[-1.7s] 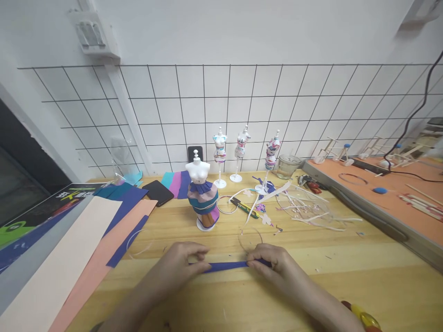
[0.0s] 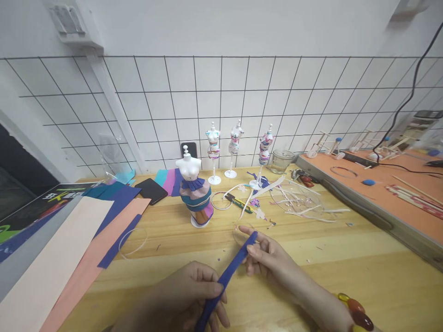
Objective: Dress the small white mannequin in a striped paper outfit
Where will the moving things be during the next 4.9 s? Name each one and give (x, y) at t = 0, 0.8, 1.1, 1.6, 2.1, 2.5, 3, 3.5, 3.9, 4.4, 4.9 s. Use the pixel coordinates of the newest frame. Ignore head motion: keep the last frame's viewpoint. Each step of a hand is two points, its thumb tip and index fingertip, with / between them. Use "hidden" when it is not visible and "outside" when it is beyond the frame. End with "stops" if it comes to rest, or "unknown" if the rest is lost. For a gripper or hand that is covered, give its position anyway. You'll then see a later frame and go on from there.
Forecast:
narrow blue paper strip: (224, 280) (233, 281) (235, 277) (239, 272) (241, 269) (242, 266) (238, 282) (238, 292) stops
left hand: (225, 287)/(223, 301) (237, 294)/(235, 303) (234, 290)/(235, 302) (233, 309)/(236, 309) (232, 325)/(237, 314) outside/(236, 312) (229, 303)/(235, 279) (243, 307)/(235, 322) (242, 309)/(230, 317) (244, 297)/(231, 306) (243, 302)/(230, 308)
right hand: (246, 247)/(238, 229) (236, 253)/(242, 276) (238, 250)/(240, 272) (242, 244)/(247, 265) (247, 238)/(258, 262) (249, 236)/(256, 256) (240, 254)/(244, 273) (237, 259)/(244, 279) (246, 241)/(247, 258) (239, 268)/(230, 262) (249, 245)/(237, 252)

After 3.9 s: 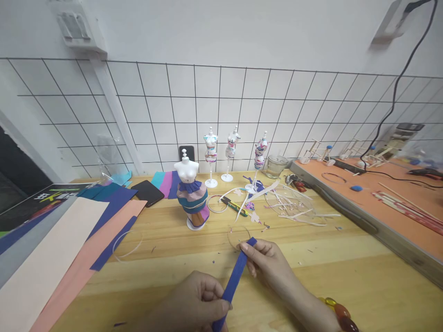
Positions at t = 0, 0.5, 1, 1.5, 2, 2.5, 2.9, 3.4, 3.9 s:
narrow blue paper strip: (229, 293) (228, 290) (229, 290) (228, 288) (229, 291) (226, 289) (225, 271) (218, 230) (192, 165)
left hand: (235, 309)/(223, 318) (236, 298)/(224, 308) (236, 303)/(224, 310) (234, 302)/(221, 308) (234, 303)/(223, 309) (233, 297)/(219, 304) (224, 282)/(213, 291) (202, 244)/(200, 253) (175, 183)/(172, 196)
right hand: (240, 243)/(241, 260) (232, 269)/(224, 264) (243, 246)/(231, 254) (254, 232)/(234, 236) (233, 267)/(227, 280) (238, 251)/(226, 262) (241, 243)/(235, 244) (235, 213)/(234, 203) (205, 143)/(209, 138)

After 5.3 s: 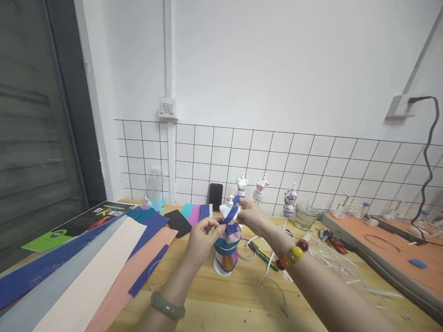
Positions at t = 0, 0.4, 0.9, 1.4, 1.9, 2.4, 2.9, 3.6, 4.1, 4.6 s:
narrow blue paper strip: (233, 211) (233, 214) (235, 216) (237, 221) (231, 218) (236, 221) (238, 220) (246, 227) (244, 226) (241, 225)
white mannequin in striped paper skirt: (228, 238) (228, 239) (227, 240) (227, 244) (224, 242) (226, 244) (233, 263) stops
left hand: (225, 225)/(221, 231) (225, 227)/(221, 230) (227, 229)/(222, 217) (230, 235)/(232, 226) (225, 232)/(227, 222) (231, 233)/(231, 223) (237, 236)/(236, 229) (236, 245)/(240, 237) (231, 240)/(238, 237) (226, 237)/(230, 240)
right hand: (227, 212)/(227, 202) (224, 222)/(220, 207) (222, 222)/(218, 211) (221, 223)/(217, 210) (234, 203)/(230, 200) (227, 234)/(229, 207) (232, 233)/(232, 218) (243, 241)/(233, 222) (241, 240)/(231, 220) (237, 239)/(230, 219)

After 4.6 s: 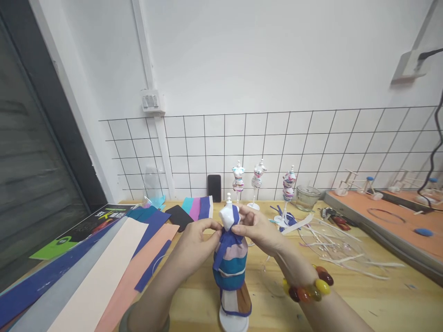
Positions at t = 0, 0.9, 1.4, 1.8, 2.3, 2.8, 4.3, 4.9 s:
narrow blue paper strip: (236, 216) (233, 214) (229, 214) (230, 212) (230, 211) (227, 212) (183, 223) (167, 213)
white mannequin in striped paper skirt: (231, 256) (228, 253) (227, 243) (228, 242) (228, 241) (227, 242) (216, 252) (233, 226)
left hand: (221, 230)/(226, 232) (223, 225)/(230, 222) (225, 227)/(231, 221) (225, 227)/(229, 223) (224, 226)/(222, 226) (219, 227)/(218, 237) (178, 214)/(178, 225) (161, 201)/(164, 207)
right hand: (231, 231)/(224, 210) (229, 227)/(226, 198) (223, 231)/(226, 196) (223, 230)/(224, 198) (223, 223)/(226, 198) (224, 232)/(219, 212) (208, 259)/(201, 239) (230, 215)/(229, 210)

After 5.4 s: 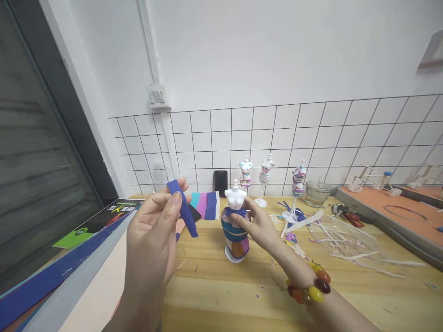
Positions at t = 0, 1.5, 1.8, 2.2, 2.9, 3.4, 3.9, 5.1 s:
narrow blue paper strip: (182, 206) (225, 257) (269, 280) (301, 319) (268, 327) (259, 300) (262, 300) (266, 305)
left hand: (178, 191)/(180, 201) (239, 233)/(232, 246) (274, 287)/(275, 302) outside/(313, 329) outside/(242, 320) (226, 294)/(223, 289) (226, 291)/(225, 294) (230, 301)/(234, 312)
right hand: (233, 213)/(232, 198) (264, 202)/(261, 188) (259, 238)/(237, 226) (281, 270)/(252, 276) (294, 315)/(287, 315) (290, 292)/(285, 292) (293, 306)/(284, 294) (290, 296)/(296, 317)

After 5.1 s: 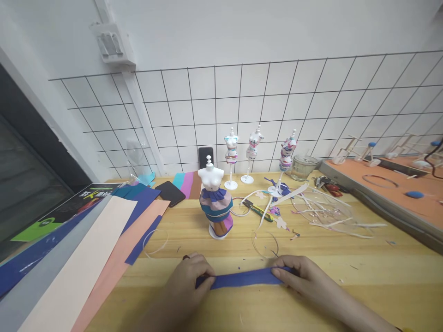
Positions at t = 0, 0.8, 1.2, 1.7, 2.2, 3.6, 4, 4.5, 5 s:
narrow blue paper strip: (246, 278) (235, 267) (232, 265) (230, 263) stops
left hand: (211, 278)/(215, 287) (201, 253)/(201, 245) (197, 247)/(197, 241) (195, 244)/(194, 235) (193, 240)/(190, 229) (190, 238)/(188, 228) (188, 236)/(186, 228) stops
right hand: (269, 268)/(274, 284) (272, 264)/(283, 280) (271, 269)/(275, 283) (270, 268)/(274, 282) (270, 270)/(278, 285) (271, 272)/(282, 287) stops

